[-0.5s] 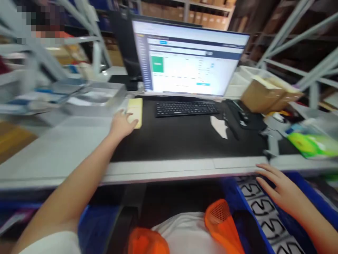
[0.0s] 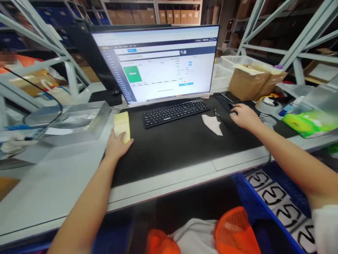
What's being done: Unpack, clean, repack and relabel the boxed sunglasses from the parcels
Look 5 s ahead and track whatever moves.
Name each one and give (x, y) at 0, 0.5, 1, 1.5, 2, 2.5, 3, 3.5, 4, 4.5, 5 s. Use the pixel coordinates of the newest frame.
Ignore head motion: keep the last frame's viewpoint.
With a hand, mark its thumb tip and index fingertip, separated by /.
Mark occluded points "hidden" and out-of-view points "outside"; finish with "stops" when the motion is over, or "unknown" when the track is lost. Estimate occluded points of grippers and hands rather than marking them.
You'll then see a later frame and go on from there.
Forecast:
black computer mouse: (236, 111) (232, 107) (233, 106) (232, 106) (230, 106) (233, 107) (230, 106) stops
left hand: (132, 139)/(124, 134) (122, 140)/(123, 140) (121, 139)/(124, 142) (121, 137)/(124, 142) (126, 140)/(125, 140) (126, 142)/(124, 140) (126, 142)/(124, 139) (128, 145)/(124, 139) (124, 144)/(125, 141) (120, 139)/(118, 138) (126, 140)/(122, 147)
right hand: (232, 116)/(231, 114) (229, 107)/(232, 103) (229, 107)/(231, 104) (229, 107)/(233, 104) (228, 109)/(231, 104) stops

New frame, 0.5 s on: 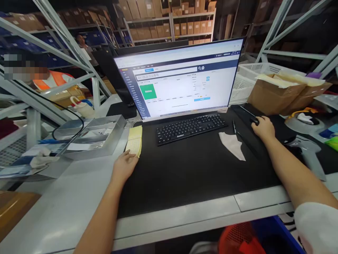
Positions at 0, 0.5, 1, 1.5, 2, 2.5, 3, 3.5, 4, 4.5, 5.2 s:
left hand: (135, 156)/(136, 156) (134, 155)/(137, 158) (135, 154)/(137, 158) (139, 157)/(138, 155) (138, 159)/(137, 154) (138, 159)/(137, 154) (141, 163)/(137, 155) (137, 162)/(137, 158) (134, 158)/(132, 154) (139, 160)/(134, 164) (138, 161)/(135, 161)

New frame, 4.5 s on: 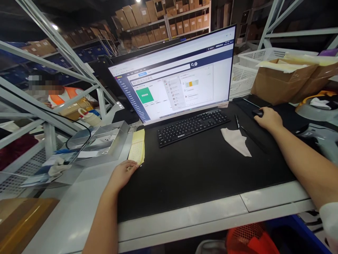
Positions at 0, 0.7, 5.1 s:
taped cardboard parcel: (25, 223) (25, 223) (153, 237)
yellow label sheets: (137, 147) (137, 147) (138, 136)
black computer mouse: (259, 113) (259, 112) (286, 112)
left hand: (141, 164)/(138, 168) (141, 165)/(139, 165) (122, 206)/(129, 162)
right hand: (255, 115)/(259, 110) (255, 115)/(259, 107) (261, 113)/(267, 107)

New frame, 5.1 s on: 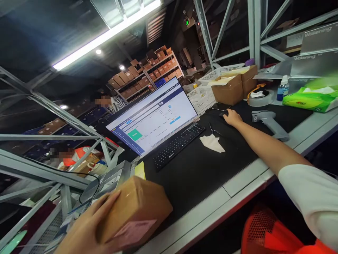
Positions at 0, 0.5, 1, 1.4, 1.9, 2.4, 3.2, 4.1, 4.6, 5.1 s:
taped cardboard parcel: (135, 214) (148, 189) (144, 192) (143, 196) (137, 193) (142, 189) (141, 190) (147, 192) (156, 195) (146, 190)
grey barcode scanner: (270, 123) (270, 123) (270, 123) (270, 123) (270, 123) (271, 120) (167, 203) (229, 143) (249, 123) (249, 123)
left hand: (126, 221)/(126, 186) (140, 179)/(140, 168) (144, 190)/(148, 173) (151, 189)/(152, 169) (137, 177)/(143, 168) (132, 167)/(140, 162) (123, 164)/(130, 162) (150, 215)/(122, 199) (155, 221)/(142, 205) (134, 214)/(146, 201)
right hand: (224, 115)/(227, 110) (223, 114)/(227, 109) (224, 114)/(228, 109) (225, 113)/(229, 109) (223, 116)/(224, 111) (267, 127)/(279, 122) (200, 223)/(175, 196) unknown

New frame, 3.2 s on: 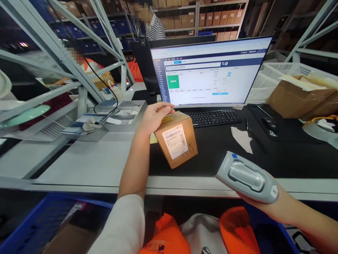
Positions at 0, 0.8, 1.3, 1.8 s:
taped cardboard parcel: (176, 140) (177, 144) (177, 150) (175, 141)
grey barcode scanner: (247, 178) (304, 158) (325, 151) (325, 151)
left hand: (172, 107)/(174, 107) (173, 162)/(155, 136) (176, 169)/(160, 149) (161, 154)/(165, 148)

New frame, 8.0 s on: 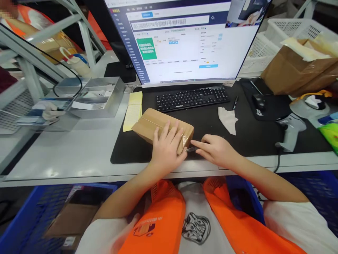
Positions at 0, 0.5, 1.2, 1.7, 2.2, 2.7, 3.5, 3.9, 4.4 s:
taped cardboard parcel: (163, 131) (163, 130) (163, 132) (130, 149) (157, 132) (169, 127) (170, 128) (177, 128) (184, 129)
black utility knife: (192, 150) (190, 147) (207, 122) (160, 118) (183, 144) (203, 145) (216, 116) (207, 117) (180, 132)
left hand: (184, 147)/(184, 130) (183, 147)/(184, 129) (185, 146)/(184, 131) (90, 154)/(95, 146) (128, 111)/(138, 114) (189, 146)/(183, 130) (178, 145)/(175, 132) (160, 138)/(147, 122) (175, 147)/(178, 141)
right hand: (197, 151)/(191, 142) (195, 149)/(191, 140) (207, 122)/(204, 119) (164, 117)/(166, 122) (187, 135)/(186, 141) (204, 148)/(201, 143) (213, 119)/(212, 118) (206, 119)/(200, 116) (194, 135)/(187, 126)

